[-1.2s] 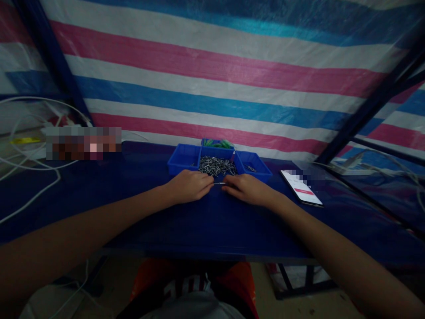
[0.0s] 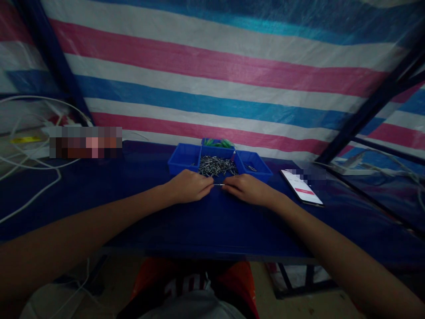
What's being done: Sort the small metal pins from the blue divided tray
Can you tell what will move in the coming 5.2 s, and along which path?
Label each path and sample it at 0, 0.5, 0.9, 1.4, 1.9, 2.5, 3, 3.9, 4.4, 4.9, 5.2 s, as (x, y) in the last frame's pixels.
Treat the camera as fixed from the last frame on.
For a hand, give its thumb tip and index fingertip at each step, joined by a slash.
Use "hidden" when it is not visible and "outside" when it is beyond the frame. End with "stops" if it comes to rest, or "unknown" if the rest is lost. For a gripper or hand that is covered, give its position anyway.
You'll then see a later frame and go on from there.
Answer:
left hand: (211, 187)/(206, 187) (215, 188)/(217, 183) (216, 192)/(218, 187) (214, 191)/(212, 189) (213, 189)/(210, 187) stops

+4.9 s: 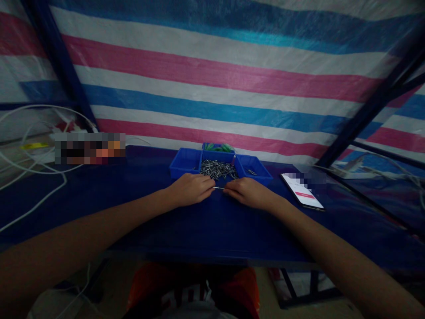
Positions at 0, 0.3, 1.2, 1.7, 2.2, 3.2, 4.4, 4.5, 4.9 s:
small metal pin: (218, 188) (219, 188) (220, 185) (246, 161) hidden hidden hidden hidden hidden
left hand: (214, 190)/(210, 189) (214, 190)/(209, 190) (214, 186)/(209, 186) (211, 191)/(209, 189) (210, 191)/(210, 189) (208, 191)/(210, 190) (214, 196)/(211, 194) (214, 195)/(212, 193) (218, 198)/(218, 196)
right hand: (225, 192)/(229, 197) (225, 192)/(230, 197) (226, 189)/(228, 194) (249, 163)/(250, 167) (228, 187)/(221, 184) (226, 196)/(222, 196) (223, 195)/(225, 198) stops

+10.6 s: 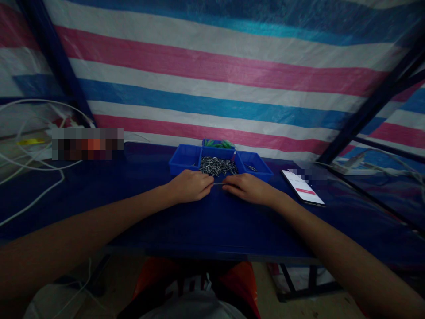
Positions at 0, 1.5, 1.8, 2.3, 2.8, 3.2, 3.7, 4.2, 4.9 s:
left hand: (212, 186)/(208, 186) (216, 199)/(219, 197) (216, 191)/(216, 189) (212, 191)/(211, 191) (213, 188)/(210, 187) (217, 193)/(217, 191) (217, 196)/(222, 189) (216, 197)/(225, 188) (215, 198)/(226, 190)

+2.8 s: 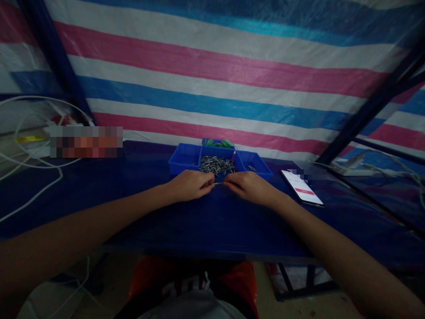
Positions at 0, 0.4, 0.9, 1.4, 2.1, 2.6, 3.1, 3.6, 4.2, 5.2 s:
small metal pin: (218, 183) (220, 189) (221, 189) (223, 189) (224, 189) (219, 183) (217, 185) (249, 156) hidden hidden
left hand: (212, 188)/(209, 187) (217, 193)/(217, 191) (216, 195)/(222, 189) (215, 196)/(225, 188) (214, 198)/(225, 190) (213, 185)/(214, 184) (211, 188)/(211, 188) (209, 186)/(208, 184) (209, 186)/(210, 182) (209, 188)/(208, 187)
right hand: (225, 185)/(225, 188) (222, 192)/(224, 195) (223, 190)/(224, 193) (224, 190)/(224, 193) (223, 190)/(224, 193) (224, 187)/(227, 189) (223, 187)/(222, 188) (252, 157)/(251, 156) (224, 189)/(219, 185) (224, 187)/(222, 187)

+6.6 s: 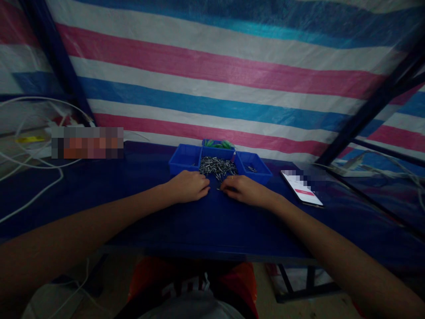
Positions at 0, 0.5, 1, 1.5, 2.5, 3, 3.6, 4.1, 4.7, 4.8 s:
left hand: (208, 189)/(203, 189) (208, 188)/(203, 186) (208, 188)/(205, 186) (212, 195)/(210, 192) (217, 191)/(215, 187) (217, 197)/(216, 196) (216, 192)/(213, 190) (213, 194)/(209, 192) (213, 187)/(210, 186) (214, 187)/(212, 186)

